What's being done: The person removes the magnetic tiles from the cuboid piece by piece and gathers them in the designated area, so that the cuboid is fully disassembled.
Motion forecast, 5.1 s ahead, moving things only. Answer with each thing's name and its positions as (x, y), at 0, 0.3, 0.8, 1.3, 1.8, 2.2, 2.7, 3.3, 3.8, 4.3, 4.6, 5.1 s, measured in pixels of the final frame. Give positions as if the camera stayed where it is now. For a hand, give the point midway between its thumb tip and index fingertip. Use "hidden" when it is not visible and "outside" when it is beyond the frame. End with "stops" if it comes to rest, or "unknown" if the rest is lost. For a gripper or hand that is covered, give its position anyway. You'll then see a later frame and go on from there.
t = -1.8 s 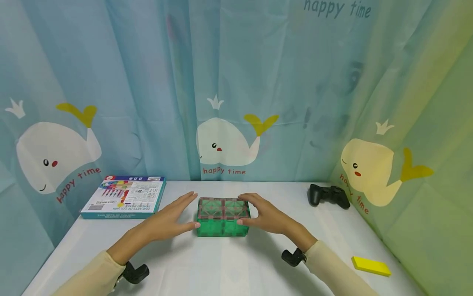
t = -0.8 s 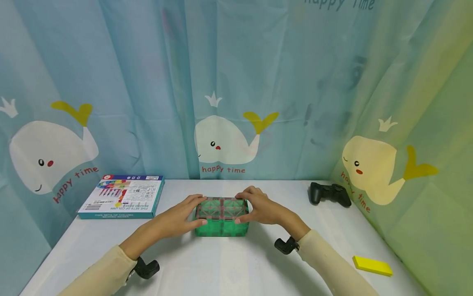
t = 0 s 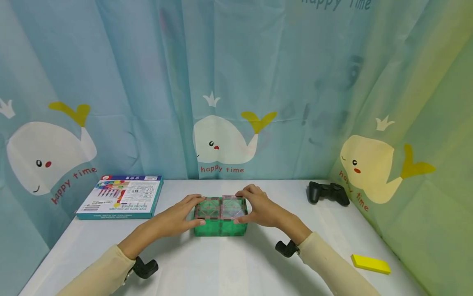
pink square magnetic tile: (234, 207) (243, 196) (277, 193) (293, 205) (294, 208) stops
right hand: (244, 209) (253, 198) (289, 194) (304, 207) (305, 209) (306, 210) (306, 211) (272, 200) (252, 203) (252, 206) (257, 208) (267, 213)

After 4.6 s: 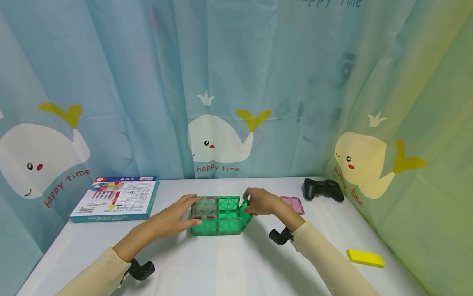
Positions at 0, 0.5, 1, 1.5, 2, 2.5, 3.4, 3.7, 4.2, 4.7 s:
green square magnetic tile: (245, 214) (250, 217) (253, 211) (266, 200) (269, 202) (268, 204) stops
right hand: (253, 206) (263, 211) (266, 204) (280, 194) (285, 198) (283, 200) (277, 198) (260, 197) (234, 220) (232, 222)

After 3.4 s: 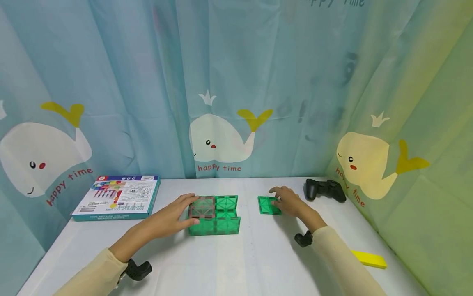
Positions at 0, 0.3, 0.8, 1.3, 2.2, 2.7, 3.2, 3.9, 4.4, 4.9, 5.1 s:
green square magnetic tile: (227, 226) (225, 225) (223, 225) (223, 225) (223, 225) (227, 216) (251, 189) (249, 203) stops
right hand: (279, 198) (261, 197) (235, 220) (234, 222) (235, 224) (240, 214) (262, 184) (259, 193) (254, 194) stops

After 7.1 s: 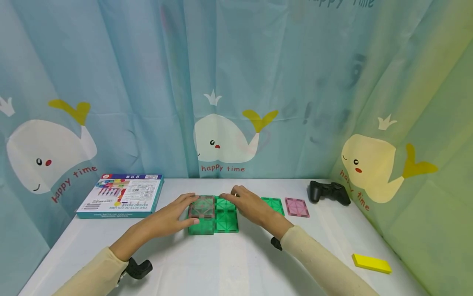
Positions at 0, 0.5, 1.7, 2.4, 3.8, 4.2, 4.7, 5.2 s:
green square magnetic tile: (225, 204) (226, 204) (232, 195) (272, 196) (307, 234) stops
right hand: (238, 199) (238, 200) (244, 191) (284, 190) (312, 224) (312, 225) (291, 216) (242, 217)

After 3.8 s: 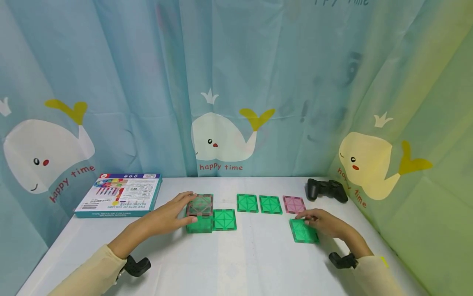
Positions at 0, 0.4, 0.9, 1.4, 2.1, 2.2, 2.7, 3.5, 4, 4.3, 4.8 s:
green square magnetic tile: (225, 220) (225, 220) (225, 220) (225, 220) (224, 219) (225, 219) (226, 218) (233, 220) (265, 223) (274, 230) (276, 229)
right hand: (310, 222) (310, 223) (288, 214) (240, 215) (235, 219) (234, 219) (236, 215) (246, 211) (277, 212) (285, 219) (286, 220)

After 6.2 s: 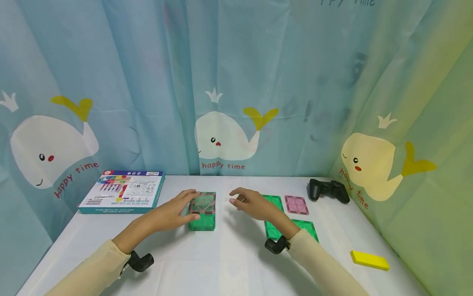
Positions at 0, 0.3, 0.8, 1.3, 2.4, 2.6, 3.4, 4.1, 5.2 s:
pink square magnetic tile: (203, 203) (203, 203) (203, 203) (203, 202) (248, 202) (252, 214) (251, 223) (250, 225) (253, 220)
right hand: (238, 200) (221, 194) (217, 196) (216, 196) (262, 196) (268, 206) (264, 218) (263, 221) (212, 220)

